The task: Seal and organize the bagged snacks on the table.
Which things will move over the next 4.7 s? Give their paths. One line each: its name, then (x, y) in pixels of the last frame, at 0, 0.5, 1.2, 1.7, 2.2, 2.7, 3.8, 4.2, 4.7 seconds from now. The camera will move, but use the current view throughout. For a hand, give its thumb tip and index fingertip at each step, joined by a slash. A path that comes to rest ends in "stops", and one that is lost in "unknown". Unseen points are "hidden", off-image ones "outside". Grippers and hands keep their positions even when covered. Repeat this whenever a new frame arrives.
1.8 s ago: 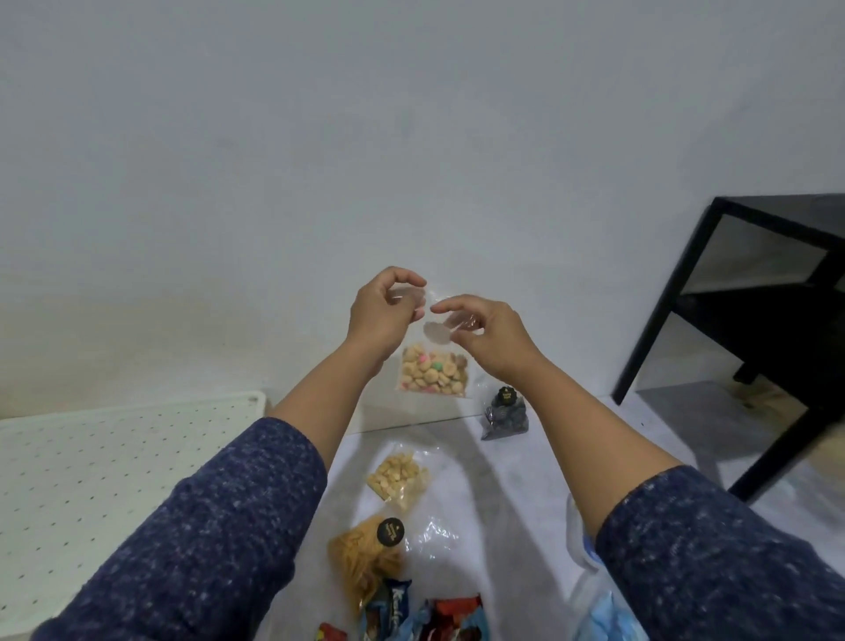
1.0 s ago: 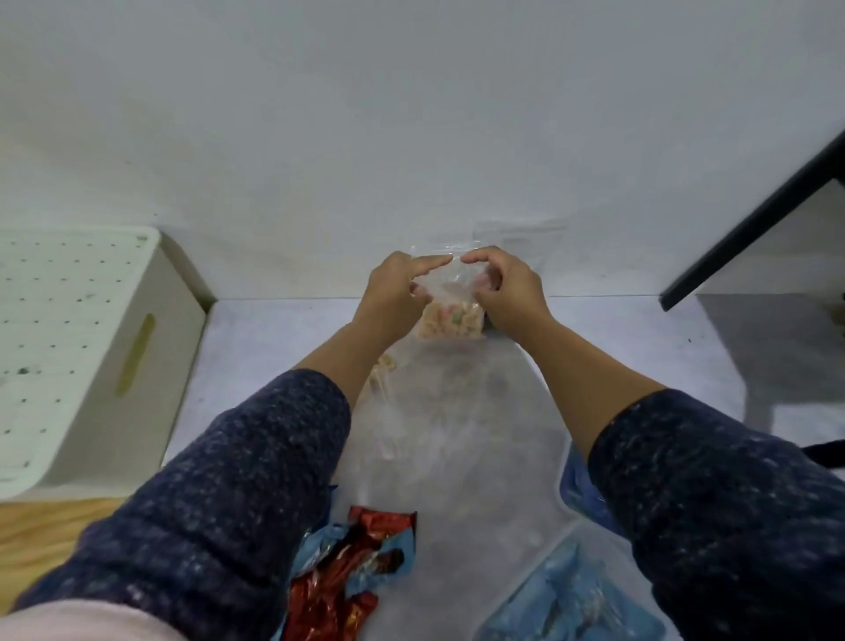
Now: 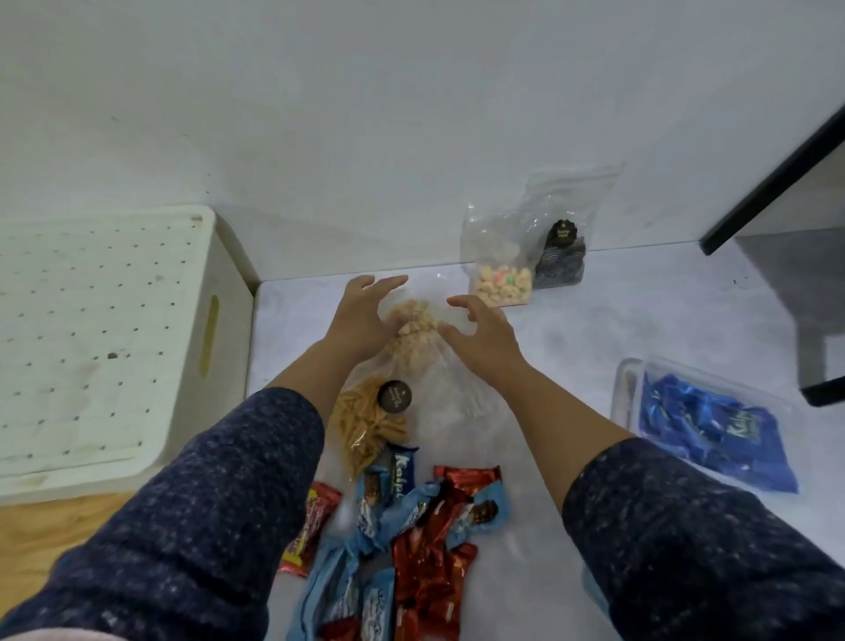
clear bag of yellow snack pieces: (416, 337) (409, 336) (384, 251) (359, 146) (433, 141) (451, 119) (377, 79) (391, 115) (408, 106)
left hand: (406, 314)/(400, 275) (399, 316)/(406, 280) (343, 232)/(350, 205) outside outside unknown
right hand: (440, 327)/(446, 302) (419, 313)/(422, 286) (385, 214)/(382, 161) outside outside outside unknown

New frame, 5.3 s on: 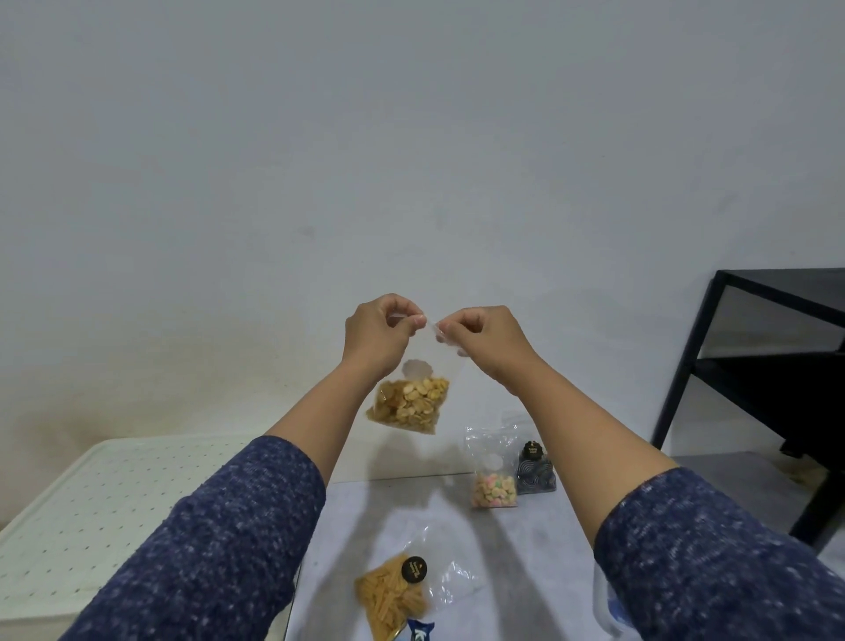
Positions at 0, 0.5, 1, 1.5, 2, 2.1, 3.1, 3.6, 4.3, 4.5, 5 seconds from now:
clear bag of yellow snack pieces: (411, 394) (418, 388) (419, 385) (465, 404) (554, 464) (559, 472) (542, 489) stops
clear bag of orange snack sticks: (397, 587) (397, 587) (397, 587) (397, 587) (397, 587) (397, 587) (397, 587) (397, 587) (408, 583) (414, 553) (454, 435)
left hand: (421, 316)/(421, 317) (433, 317)/(419, 312) (426, 316)/(418, 309) (458, 346)/(441, 298) (526, 438)/(550, 420) (532, 452)/(551, 432) (497, 478)/(482, 438) (419, 601)/(406, 524) (420, 603)/(418, 519) (434, 560)/(414, 475) (437, 384)/(412, 338)
right hand: (440, 326)/(433, 331) (442, 319)/(455, 306) (443, 310)/(459, 303) (487, 372)/(472, 352) (572, 442)/(559, 426) (574, 444)/(559, 435) (536, 475)/(533, 423) (443, 603)/(452, 532) (444, 573)/(437, 534) (441, 532)/(428, 508) (467, 400)/(457, 398)

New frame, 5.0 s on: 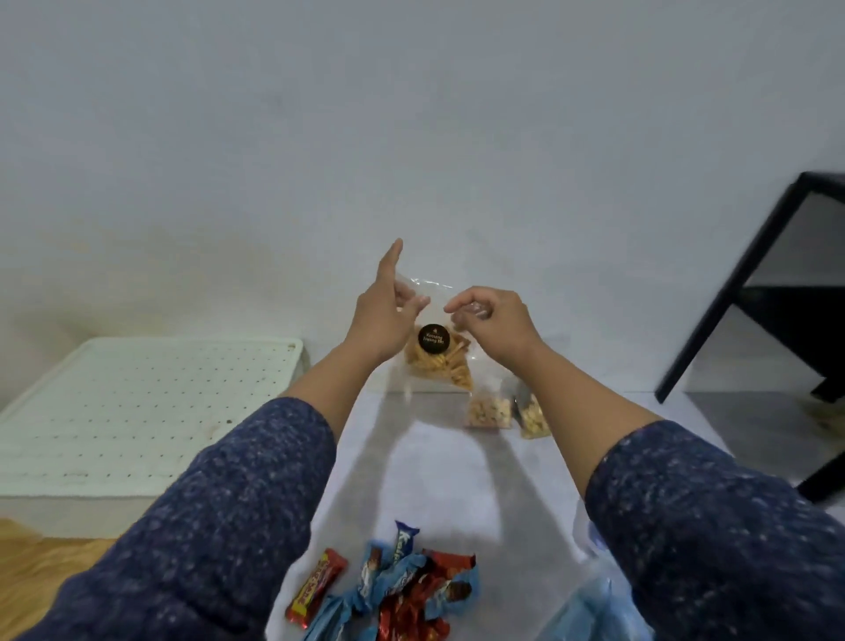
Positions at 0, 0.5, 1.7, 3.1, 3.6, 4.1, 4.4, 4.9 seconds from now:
clear bag of orange snack sticks: (437, 354) (454, 339) (399, 331) (431, 321) (427, 317) (425, 311) (427, 307) (416, 302)
left hand: (425, 297)/(399, 241) (430, 253)/(435, 248) (405, 226)/(408, 230) (401, 233)/(416, 236) (443, 219)/(432, 223) (430, 221)/(436, 213) (418, 216)/(439, 212) (410, 212)/(432, 202)
right hand: (458, 317)/(446, 313) (460, 263)/(459, 253) (431, 236)/(433, 245) (463, 251)/(459, 249) (455, 235)/(466, 238) (484, 227)/(462, 210) (485, 221)/(454, 217) (468, 227)/(442, 215)

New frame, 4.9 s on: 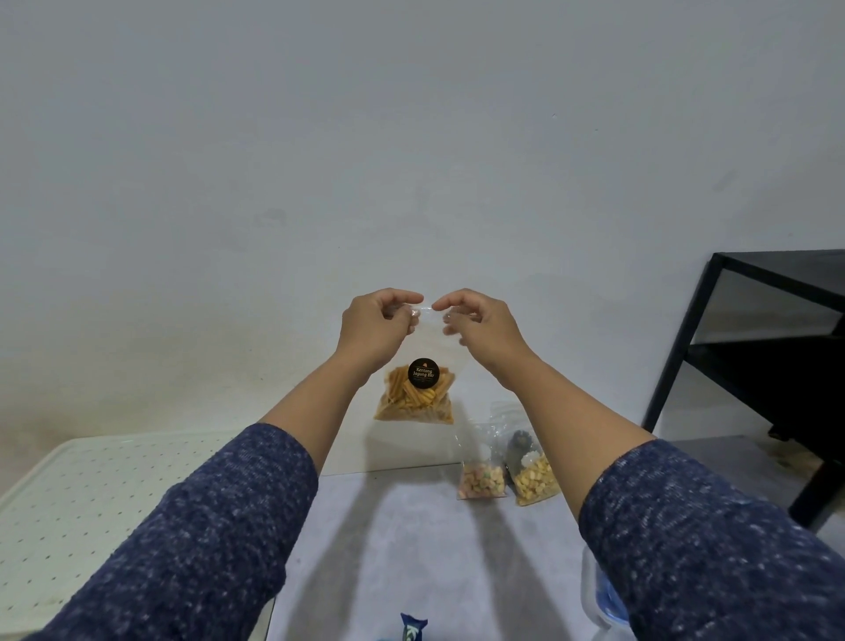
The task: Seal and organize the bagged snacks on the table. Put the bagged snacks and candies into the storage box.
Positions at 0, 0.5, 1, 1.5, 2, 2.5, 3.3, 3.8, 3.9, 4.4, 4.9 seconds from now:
clear bag of orange snack sticks: (419, 389) (449, 397) (487, 467) (490, 491) stops
white perforated box lid: (110, 521) (110, 521) (110, 521) (110, 521) (110, 521) (110, 521) (110, 521) (135, 523) (138, 520) (144, 501) (68, 483)
left hand: (404, 307)/(423, 298) (433, 343)/(444, 300) (463, 438)/(481, 401) (463, 462)/(481, 434) (474, 455)/(469, 422) (379, 457)/(369, 417) (162, 581)/(128, 560) (168, 566)/(110, 556) (167, 565)/(109, 556) (185, 555)/(97, 554) (101, 569)/outside
right hand: (455, 317)/(433, 310) (469, 355)/(453, 342) (507, 435)/(494, 416) (516, 455)/(498, 444) (514, 444)/(500, 427) (434, 458)/(428, 421) (233, 551)/(242, 510) (220, 534)/(249, 476) (222, 531)/(252, 473) (215, 525)/(246, 455) (145, 535)/(188, 448)

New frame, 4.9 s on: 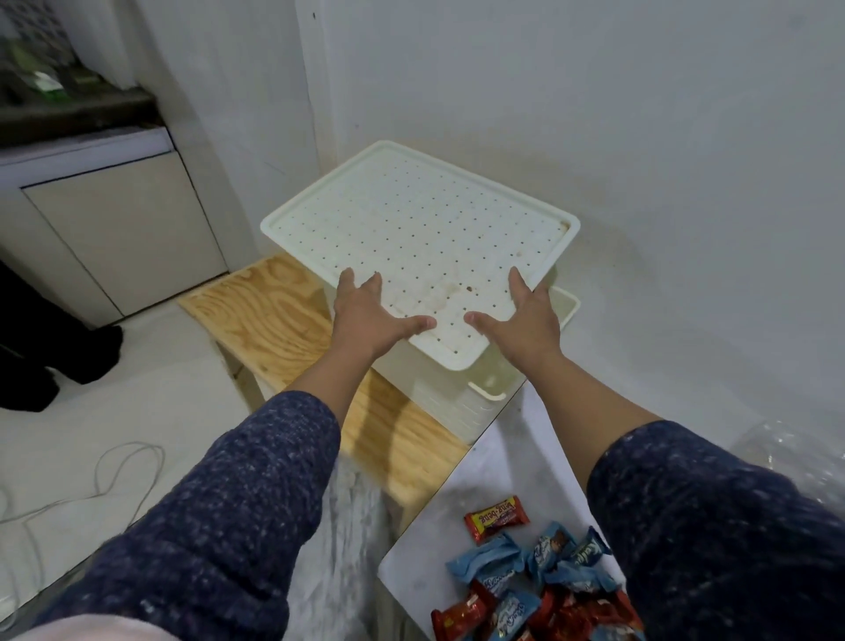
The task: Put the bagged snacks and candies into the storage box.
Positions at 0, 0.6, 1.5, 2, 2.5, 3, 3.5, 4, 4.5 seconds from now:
clear bag of orange snack sticks: (750, 517) (750, 517) (750, 517) (750, 517) (750, 517) (750, 517) (750, 517) (760, 535) (767, 552)
white perforated box lid: (421, 242) (227, 240) (295, 312) (285, 306) stops
left hand: (435, 314)/(371, 268) (155, 294)/(109, 259) (248, 344)/(228, 329) (225, 323)/(227, 291) (311, 307)/(331, 260) (660, 477)/(676, 421) (802, 556)/(825, 494) (809, 531)/(821, 476) (813, 526)/(840, 510)
right hand: (466, 311)/(515, 265) (193, 292)/(254, 256) (280, 347)/(309, 332) (272, 320)/(287, 293) (373, 344)/(407, 306) (716, 534)/(757, 493) outside outside outside

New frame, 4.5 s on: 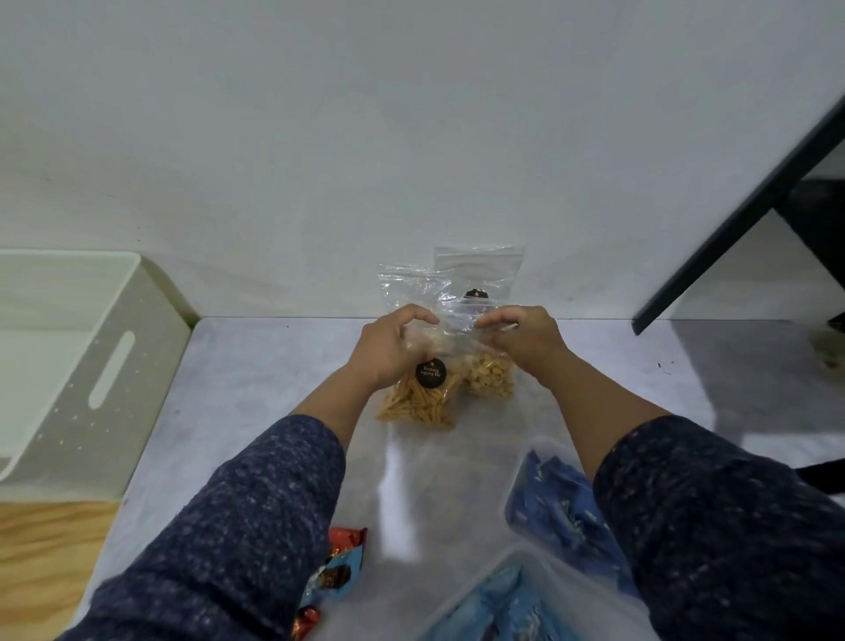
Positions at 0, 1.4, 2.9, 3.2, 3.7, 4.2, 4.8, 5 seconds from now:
clear bag of pastel candies: hidden (406, 334) (406, 334) (406, 334) (406, 334) (406, 334) (424, 336) (422, 340)
clear bag of yellow snack pieces: (487, 367) outside (114, 347) stops
clear bag of orange snack sticks: (422, 390) outside (60, 338) stops
clear bag of dark snacks: (475, 301) (475, 301) (475, 301) (475, 301) (475, 301) (475, 301) (473, 319) (473, 322)
left hand: (429, 350)/(439, 323) outside outside (11, 295)/(20, 227) (170, 386)/(175, 294) (359, 362)/(356, 293) (428, 318)/(417, 279) (427, 312)/(420, 279)
right hand: (484, 337)/(476, 325) outside (26, 282)/(67, 237) (44, 305)/(128, 270) (226, 401)/(302, 344) (409, 362)/(448, 321) (468, 312)/(476, 285) (467, 306)/(475, 279)

